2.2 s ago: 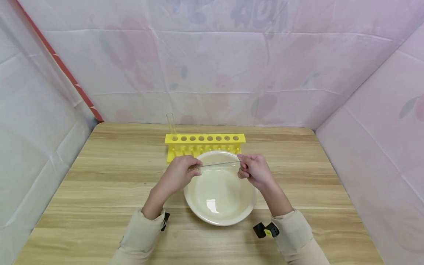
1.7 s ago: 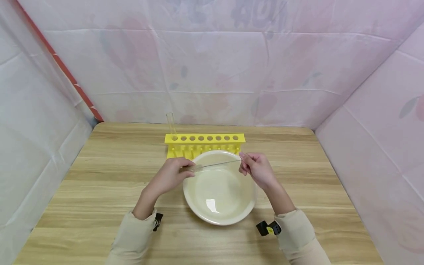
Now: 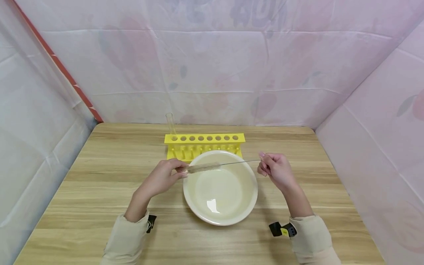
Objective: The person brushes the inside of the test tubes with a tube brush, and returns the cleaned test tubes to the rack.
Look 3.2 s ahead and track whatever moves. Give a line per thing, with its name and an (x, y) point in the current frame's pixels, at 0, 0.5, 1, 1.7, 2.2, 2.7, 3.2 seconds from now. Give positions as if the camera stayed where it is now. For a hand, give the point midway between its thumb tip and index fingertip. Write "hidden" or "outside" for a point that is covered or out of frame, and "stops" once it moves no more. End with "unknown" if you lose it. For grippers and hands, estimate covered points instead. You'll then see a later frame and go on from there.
clear glass test tube: (185, 170) (186, 170) (185, 172) (172, 170) (184, 170) (186, 173) (188, 172)
wire test tube brush: (226, 164) (232, 165) (237, 166) (260, 166) (248, 168) (246, 169) (239, 168)
left hand: (193, 174) (192, 174) (190, 176) (169, 175) (182, 176) (185, 177) (188, 176)
right hand: (272, 162) (277, 164) (283, 165) (304, 171) (293, 170) (291, 170) (283, 168)

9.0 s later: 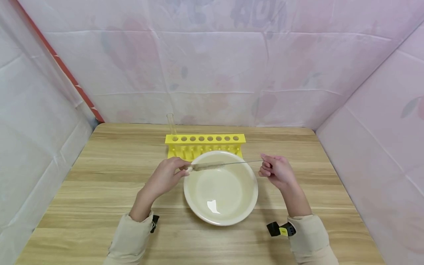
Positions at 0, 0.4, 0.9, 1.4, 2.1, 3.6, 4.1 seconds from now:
clear glass test tube: (185, 169) (182, 169) (172, 166) (182, 166) (183, 166) (185, 170) (187, 168)
wire test tube brush: (229, 163) (238, 162) (257, 158) (244, 160) (241, 162) (236, 166) (227, 163)
left hand: (195, 172) (187, 174) (170, 172) (179, 172) (179, 171) (185, 174) (191, 171)
right hand: (275, 161) (283, 162) (303, 163) (289, 163) (288, 165) (277, 167) (270, 163)

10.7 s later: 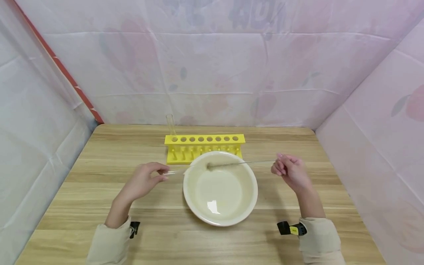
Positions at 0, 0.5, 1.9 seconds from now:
clear glass test tube: (171, 173) (154, 144) (180, 124)
wire test tube brush: (244, 163) (246, 167) (235, 179)
left hand: (172, 175) (156, 155) (187, 123)
right hand: (291, 163) (291, 168) (275, 176)

